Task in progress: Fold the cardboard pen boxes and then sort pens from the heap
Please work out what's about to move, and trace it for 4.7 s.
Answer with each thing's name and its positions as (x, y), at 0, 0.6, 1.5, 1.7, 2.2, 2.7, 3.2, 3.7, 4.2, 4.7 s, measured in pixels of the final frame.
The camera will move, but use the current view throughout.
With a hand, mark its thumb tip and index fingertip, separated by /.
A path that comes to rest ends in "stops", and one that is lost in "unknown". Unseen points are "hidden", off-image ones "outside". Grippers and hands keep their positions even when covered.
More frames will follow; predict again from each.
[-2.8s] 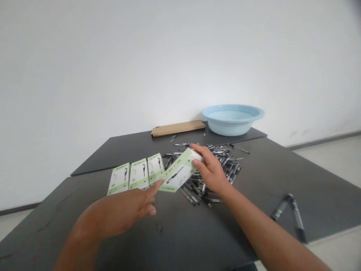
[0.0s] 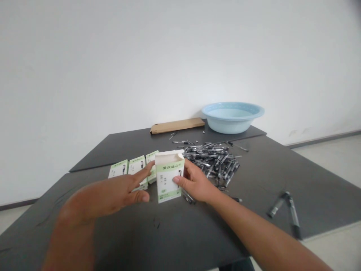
green and white pen box: (169, 178) (165, 183) (167, 189) (167, 189) (169, 188) stops
right hand: (173, 179)/(172, 167) (173, 187)/(170, 173) (175, 187)/(170, 171) (175, 187)/(172, 172) (177, 185)/(175, 169) (177, 185)/(173, 174) (176, 183)/(168, 173) (178, 176)/(171, 171) stops

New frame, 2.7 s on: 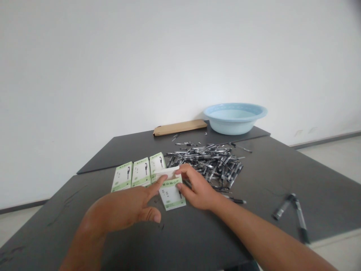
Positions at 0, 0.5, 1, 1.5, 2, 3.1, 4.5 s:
green and white pen box: (172, 190) (172, 191) (173, 192) (174, 192) (174, 191) (176, 189) (179, 193)
left hand: (160, 218)/(163, 175) (163, 217)/(166, 185) (158, 213)/(164, 184) (163, 216)/(165, 184) (158, 232)/(164, 189) (166, 209)/(162, 171) (164, 222)/(165, 179)
right hand: (181, 187)/(176, 175) (180, 185)/(171, 175) (181, 177)/(174, 173) (181, 175)/(174, 173) (181, 176)/(175, 173) (183, 176)/(178, 172) (180, 179)/(176, 178)

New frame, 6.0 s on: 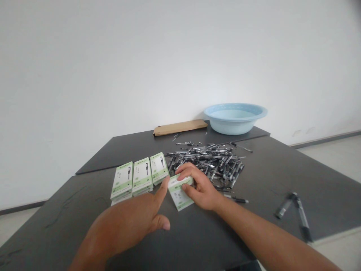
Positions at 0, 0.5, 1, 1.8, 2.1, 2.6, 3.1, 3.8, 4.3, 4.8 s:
green and white pen box: (182, 193) (183, 193) (182, 185) (151, 206) (140, 222) (123, 214) (109, 208) (89, 217) stops
stack of green and white pen boxes: (159, 166) (159, 166) (159, 166) (159, 166) (159, 166) (159, 166) (159, 166) (149, 170) (136, 173) (134, 175)
stack of green and white pen boxes: (142, 175) (142, 175) (142, 175) (142, 175) (142, 175) (142, 175) (142, 175) (134, 172) (118, 177) (117, 177)
stack of green and white pen boxes: (122, 182) (122, 182) (122, 182) (122, 182) (122, 182) (122, 182) (122, 182) (116, 176) (99, 181) (99, 180)
right hand: (185, 186)/(179, 181) (186, 187)/(180, 183) (187, 184)/(180, 166) (156, 196)/(161, 191) (159, 217)/(158, 196) unknown

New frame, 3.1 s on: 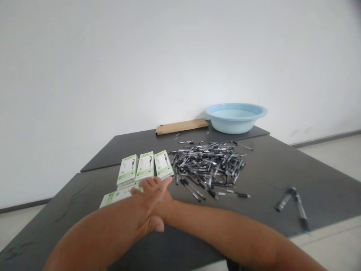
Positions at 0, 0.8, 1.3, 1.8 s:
green and white pen box: (120, 199) (102, 207) stops
stack of green and white pen boxes: (164, 164) (154, 166) (141, 169) (140, 171)
stack of green and white pen boxes: (146, 166) (140, 168) (124, 172) (124, 172)
stack of green and white pen boxes: (127, 171) (123, 171) (107, 175) (108, 174)
left hand: (165, 220)/(167, 183) (155, 217)/(157, 181) (147, 215)/(156, 181) (155, 211)/(156, 174)
right hand: (129, 210)/(134, 196) (155, 167)/(157, 163) (137, 175)/(141, 171) (176, 163)/(176, 161)

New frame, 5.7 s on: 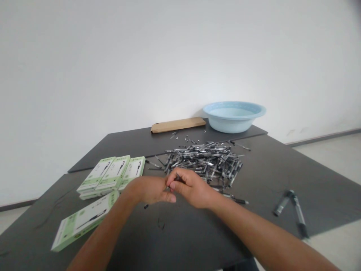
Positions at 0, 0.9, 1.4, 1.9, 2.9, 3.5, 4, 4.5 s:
pen barrel with black grip: (168, 188) (164, 187) (164, 188) (162, 188) (157, 184) (159, 182) (160, 184) (162, 184)
thin pen ink refill: hidden (184, 173) (187, 176) (172, 183) hidden hidden hidden hidden
left hand: (175, 199)/(173, 195) (164, 201)/(170, 175) (164, 202)/(170, 176) (162, 201)/(167, 177) (157, 194)/(161, 172) (158, 194)/(162, 172) (158, 195)/(163, 174) (160, 197)/(165, 177)
right hand: (170, 184)/(169, 186) (200, 153)/(194, 163) (198, 167)/(187, 174) (182, 189)/(174, 173) (200, 137)/(202, 135) unknown

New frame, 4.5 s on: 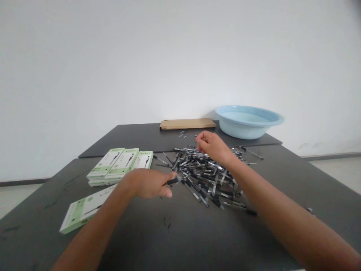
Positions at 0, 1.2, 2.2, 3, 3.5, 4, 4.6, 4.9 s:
pen barrel with black grip: (172, 181) (177, 186) (179, 187) (179, 187) (179, 188) stops
small silver pen tip: (197, 139) (192, 182) (190, 184) (187, 185) (188, 186) stops
left hand: (171, 195)/(175, 174) (174, 200)/(178, 184) (173, 202)/(179, 184) (174, 202)/(178, 184) (174, 203)/(179, 184) (175, 204)/(180, 187) (175, 204)/(179, 188) (173, 205)/(177, 190)
right hand: (199, 142)/(197, 143) (195, 185)/(193, 183) (192, 187)/(189, 185) (188, 187)/(189, 188) (190, 189)/(191, 190) (190, 189)/(190, 191) (189, 190)/(188, 192) (190, 193)/(185, 191)

